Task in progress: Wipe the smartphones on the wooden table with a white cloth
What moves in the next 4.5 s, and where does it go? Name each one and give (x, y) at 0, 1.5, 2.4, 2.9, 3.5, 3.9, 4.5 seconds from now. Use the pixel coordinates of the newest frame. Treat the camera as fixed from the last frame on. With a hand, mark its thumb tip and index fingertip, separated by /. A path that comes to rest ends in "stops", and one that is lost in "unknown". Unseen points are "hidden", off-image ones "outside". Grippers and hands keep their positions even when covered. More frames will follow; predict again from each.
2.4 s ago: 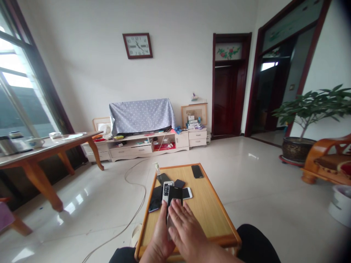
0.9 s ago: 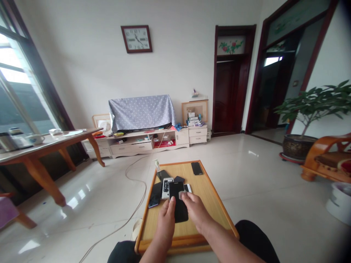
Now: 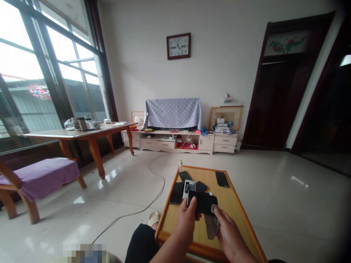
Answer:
black smartphone: (202, 202) (202, 217) (198, 221) (199, 222) (203, 216) (202, 216) (205, 214)
white cloth: (212, 223) (221, 226) (203, 214) (205, 210) (202, 213) (206, 210) (200, 212)
left hand: (197, 199)/(197, 202) (203, 234)/(194, 212) (206, 233)/(196, 214) (199, 232)/(196, 217) (199, 228)/(195, 210) (201, 230)/(195, 209) (197, 227)/(195, 211)
right hand: (216, 208)/(211, 206) (219, 215)/(219, 216) (207, 217)/(203, 206) (201, 222)/(201, 214) (200, 222)/(197, 218) (206, 210)/(208, 208) (200, 221)/(197, 216)

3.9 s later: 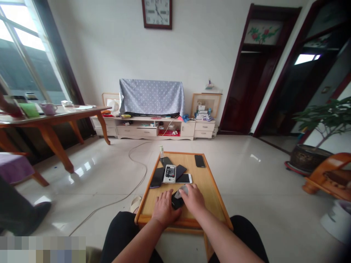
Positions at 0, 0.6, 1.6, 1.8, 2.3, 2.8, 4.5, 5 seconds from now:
white cloth: (183, 191) (177, 194) (177, 193) (184, 188) (186, 195) (180, 200) (177, 201) (179, 193)
right hand: (184, 191)/(185, 189) (178, 202)/(174, 198) (175, 201)/(172, 194) (181, 197)/(180, 189) (183, 207)/(181, 199) (178, 206)/(174, 206) (176, 211)/(171, 205) (178, 200)/(174, 194)

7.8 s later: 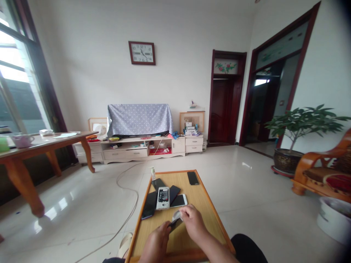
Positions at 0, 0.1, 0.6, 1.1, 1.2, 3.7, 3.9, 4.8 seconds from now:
black smartphone: (175, 223) (177, 221) (179, 217) (185, 210) (183, 213) (172, 223) (169, 212) (173, 211)
white cloth: (177, 216) (183, 214) (186, 204) (178, 215) (185, 206) (183, 192) (180, 204) (181, 237)
left hand: (171, 227)/(172, 224) (172, 225)/(174, 223) (176, 221)/(177, 217) (176, 215)/(178, 220) (176, 216)/(178, 223) (173, 210)/(179, 206) (166, 205)/(178, 204) (171, 207)/(169, 206)
right hand: (182, 210)/(179, 213) (186, 204)/(184, 207) (187, 201)/(186, 205) (181, 221)/(179, 223) (186, 213)/(184, 214) (174, 210)/(173, 192) (166, 236)/(169, 207) (179, 219)/(182, 231)

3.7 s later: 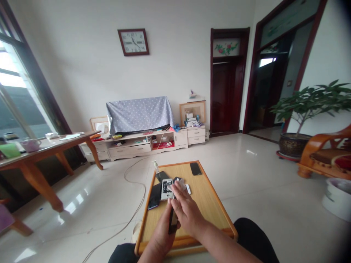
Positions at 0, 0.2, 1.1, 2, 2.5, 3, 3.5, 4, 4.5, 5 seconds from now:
black smartphone: (173, 215) (170, 204) (174, 204) (195, 175) (195, 172) stops
white cloth: (181, 186) (178, 197) (182, 226) (196, 182) (195, 178) (194, 175) (192, 179) (194, 190) stops
left hand: (172, 203)/(179, 198) (165, 199)/(177, 196) (172, 199)/(170, 199) (175, 203)/(174, 201) unknown
right hand: (173, 203)/(171, 186) (166, 227)/(167, 201) (179, 211)/(183, 221) (195, 173)/(196, 177) unknown

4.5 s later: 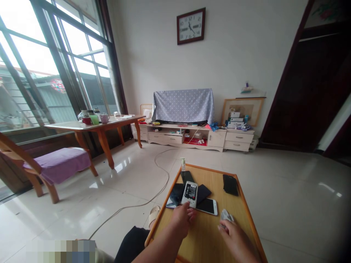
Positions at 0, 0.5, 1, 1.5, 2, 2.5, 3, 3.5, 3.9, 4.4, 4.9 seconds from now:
white cloth: (227, 217) (226, 216) (225, 218) (222, 217) (221, 219) (214, 229) (214, 236) hidden hidden hidden hidden
white smartphone with exposed battery: (190, 194) (191, 194) (201, 211) (204, 227) (204, 225) (203, 231) (201, 234) (202, 234) (203, 235) (201, 234) (199, 234)
left hand: (189, 201)/(189, 205) (191, 200)/(190, 205) (196, 217)/(196, 218) (195, 230)/(191, 233) (194, 229)/(190, 222) (199, 259)/(190, 234) (189, 262)/(189, 238) outside/(186, 236) (186, 262)/(185, 233) (185, 261)/(183, 230) (184, 262)/(182, 229)
right hand: (220, 226)/(219, 228) (220, 225)/(219, 227) (226, 221)/(225, 218) (224, 226)/(222, 227) (224, 223)/(223, 225) (215, 239)/(214, 239) (220, 237)/(218, 236) outside/(191, 246) outside/(186, 248) (188, 261)/(185, 244) (194, 245)/(193, 232)

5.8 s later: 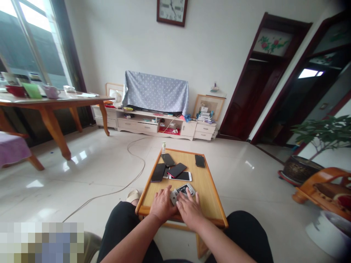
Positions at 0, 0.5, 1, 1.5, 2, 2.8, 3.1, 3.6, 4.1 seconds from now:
white cloth: hidden hidden hidden hidden (181, 190) (197, 188) (192, 188) (183, 186) (197, 189)
left hand: (175, 204)/(171, 187) (175, 204)/(171, 188) (172, 202)/(171, 186) (175, 205)/(173, 188) (177, 204)/(174, 188) (180, 205)/(178, 194) (181, 204)/(179, 192) (181, 204)/(178, 190) (182, 207)/(179, 194)
right hand: (179, 200)/(176, 195) (181, 209)/(176, 200) (174, 201)/(170, 194) (181, 201)/(178, 193) (178, 194)/(174, 189) (196, 199)/(195, 190) (189, 204)/(185, 196) (183, 191)/(179, 187) (196, 200)/(196, 191)

